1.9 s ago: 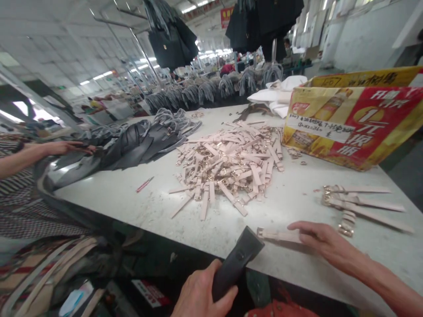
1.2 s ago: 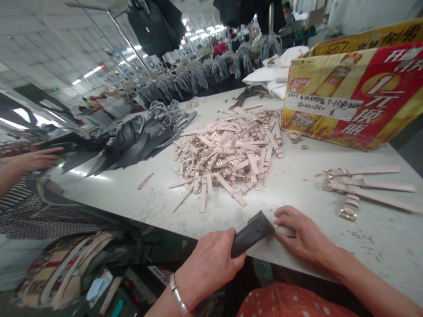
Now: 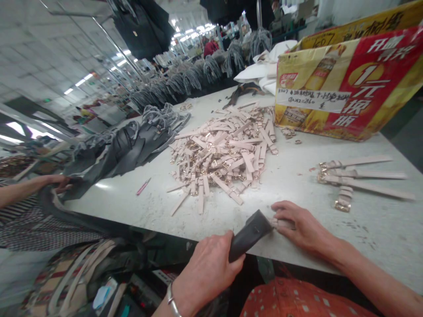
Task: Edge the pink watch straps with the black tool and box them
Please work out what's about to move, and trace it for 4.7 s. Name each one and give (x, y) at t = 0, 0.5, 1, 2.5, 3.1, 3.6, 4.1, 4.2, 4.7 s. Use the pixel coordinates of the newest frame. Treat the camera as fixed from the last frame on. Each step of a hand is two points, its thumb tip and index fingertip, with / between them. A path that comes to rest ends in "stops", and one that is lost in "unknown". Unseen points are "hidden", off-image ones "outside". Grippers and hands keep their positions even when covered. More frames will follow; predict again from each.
black handheld edging tool: (248, 236) (249, 224) (255, 221) (243, 237) (240, 236) (240, 231) (246, 234) (240, 238) (244, 233)
left hand: (238, 253)/(233, 251) (244, 244)/(237, 243) (248, 239)/(241, 237) (233, 258)/(229, 255) (232, 256)/(228, 257) (232, 251)/(228, 252) (234, 254)/(231, 254) (232, 256)/(229, 255) (235, 252)/(231, 251)
right hand: (280, 227)/(274, 224) (282, 226)/(272, 221) (276, 223)/(271, 220) (273, 229)/(273, 235) (269, 215)/(270, 219) (281, 226)/(270, 221) (280, 226)/(271, 223) (280, 227)/(271, 223) (282, 229)/(274, 229)

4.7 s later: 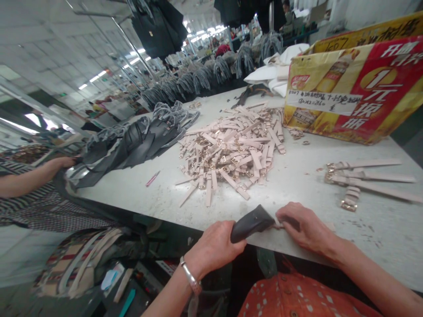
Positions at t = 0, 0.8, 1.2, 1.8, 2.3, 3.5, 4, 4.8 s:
black handheld edging tool: (251, 225) (250, 225) (261, 229) (270, 228) (267, 231) (235, 230) (238, 233) (242, 238)
pink strap with gold buckle: (293, 225) (294, 225) (298, 227) (299, 218) (300, 226) (352, 176) hidden hidden
pink strap with gold buckle: hidden hidden hidden hidden hidden hidden (259, 163) (283, 216)
left hand: (242, 241)/(237, 241) (241, 240)/(236, 241) (246, 242)/(243, 240) (255, 241)/(250, 238) (253, 247)/(249, 242) (230, 249)/(226, 244) unknown
right hand: (288, 224)/(280, 224) (283, 220)/(283, 226) (289, 226)/(283, 224) (297, 224)/(285, 204) (296, 223)/(285, 206) (351, 180)/(351, 172) (263, 169)/(258, 168) (278, 219)/(270, 216)

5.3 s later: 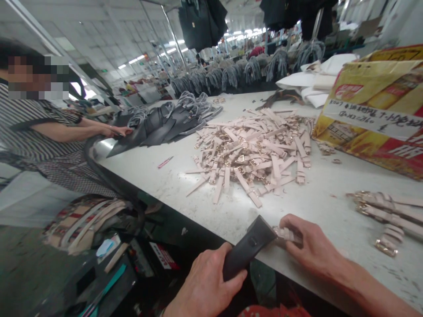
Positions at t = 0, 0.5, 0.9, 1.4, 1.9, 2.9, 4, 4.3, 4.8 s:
black handheld edging tool: (247, 248) (244, 259) (260, 244) (262, 242) (264, 243) (265, 241) (266, 236) (272, 234) (273, 237)
pink strap with gold buckle: (298, 239) (298, 244) (309, 253) (308, 252) (308, 248) (306, 247) (312, 246) (314, 244) (317, 249)
left hand: (239, 271)/(233, 271) (235, 286)/(228, 281) (251, 264)/(243, 261) (254, 262)/(244, 256) (255, 264)/(245, 256) (256, 264)/(246, 254) (254, 250)/(246, 243) (262, 247)/(251, 240) (259, 250)/(252, 243)
right hand: (293, 244)/(283, 237) (293, 252)/(281, 239) (293, 250)/(286, 241) (299, 251)/(288, 241) (304, 252)/(286, 236) (297, 244)/(301, 251) (300, 231)/(304, 241) (303, 232)/(300, 235) (308, 237)/(300, 232)

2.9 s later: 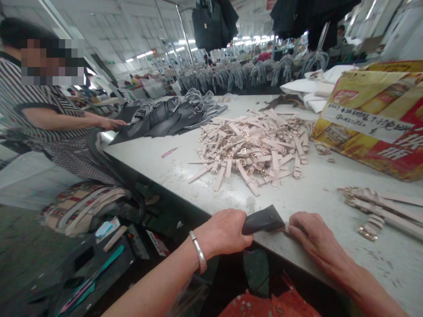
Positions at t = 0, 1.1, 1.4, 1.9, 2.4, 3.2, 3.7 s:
black handheld edging tool: (261, 221) (262, 216) (268, 215) (268, 218) (262, 216) (284, 228) (273, 222)
pink strap with gold buckle: (297, 231) (305, 229) (306, 227) (309, 231) (314, 235) (314, 227) (314, 233)
left hand: (251, 238)/(243, 232) (251, 226)/(244, 222) (258, 224)/(248, 220) (255, 227)/(248, 222) (249, 226)/(243, 221) (269, 238)/(262, 231) (259, 230)/(253, 227)
right hand: (290, 228)/(292, 235) (292, 216)/(296, 226) (295, 217)/(293, 220) (300, 221)/(293, 217) (305, 234)/(298, 229) (306, 229)/(298, 209) (305, 231)/(297, 211)

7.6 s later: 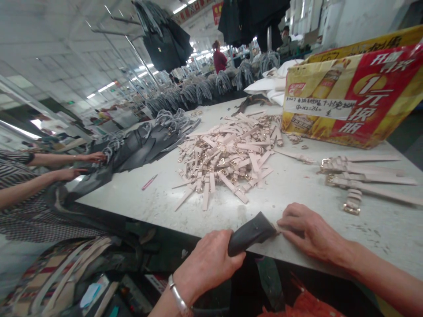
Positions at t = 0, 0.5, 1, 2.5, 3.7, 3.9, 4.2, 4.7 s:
black handheld edging tool: (250, 234) (247, 236) (245, 237) (269, 230) (250, 211) (247, 218) (252, 210) (244, 218)
pink strap with gold buckle: (291, 230) (289, 229) (291, 229) (295, 217) (295, 219) (294, 219) (299, 221) (287, 222)
left hand: (238, 251)/(234, 253) (236, 254)/(232, 254) (234, 256)/(229, 256) (255, 246)/(251, 243) (242, 227)/(236, 226) (238, 232)/(232, 232) (244, 226)/(237, 226) (236, 236)/(231, 236)
right hand: (285, 231)/(280, 232) (279, 227)/(285, 235) (283, 216)/(285, 226) (284, 213)/(286, 219) (294, 222)/(286, 213) (294, 223)/(287, 216) (294, 225)/(286, 216) (292, 230)/(283, 228)

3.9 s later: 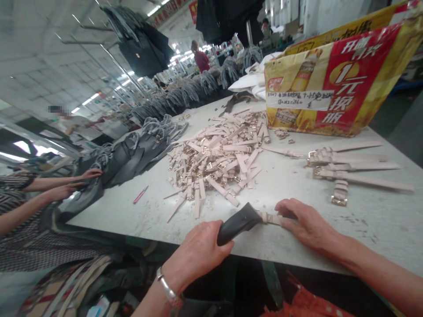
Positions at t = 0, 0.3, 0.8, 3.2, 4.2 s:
black handheld edging tool: (238, 224) (242, 215) (235, 223) (219, 243) (230, 242)
pink strap with gold buckle: (282, 221) (287, 222) (274, 226) hidden (336, 158)
left hand: (229, 240)/(224, 239) (234, 232)/(229, 233) (227, 244)/(223, 244) (214, 265)/(211, 265) (223, 265)/(218, 264)
right hand: (286, 222)/(279, 215) (285, 224)/(278, 216) (283, 230)/(274, 229) unknown

